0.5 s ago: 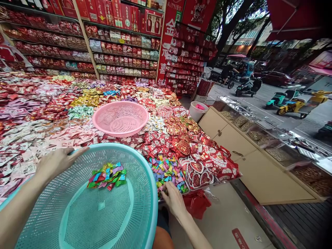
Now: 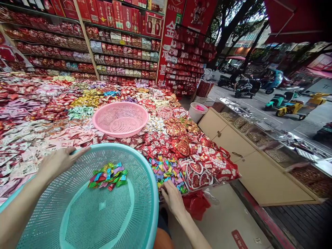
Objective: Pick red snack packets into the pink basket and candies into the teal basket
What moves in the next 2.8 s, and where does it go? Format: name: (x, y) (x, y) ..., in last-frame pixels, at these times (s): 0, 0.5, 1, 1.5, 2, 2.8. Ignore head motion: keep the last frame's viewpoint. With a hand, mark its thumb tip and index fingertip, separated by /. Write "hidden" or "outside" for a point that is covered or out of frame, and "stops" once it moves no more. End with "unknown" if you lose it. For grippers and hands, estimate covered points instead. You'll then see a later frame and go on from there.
teal plastic basket: (92, 203) (94, 199) (98, 198) (94, 200) (85, 201) (89, 198)
small wrapped candy: (161, 188) (170, 168) (122, 160) hidden hidden hidden
left hand: (88, 148)/(78, 155) (94, 146)/(83, 153) (105, 142)/(92, 153) (100, 143)/(87, 153) (83, 147)/(72, 156) (85, 145)/(75, 153)
right hand: (164, 188)/(161, 191) (170, 169)/(170, 171) (124, 159)/(124, 160) (119, 154)/(119, 151) (165, 176)/(164, 179) (164, 184)/(165, 190)

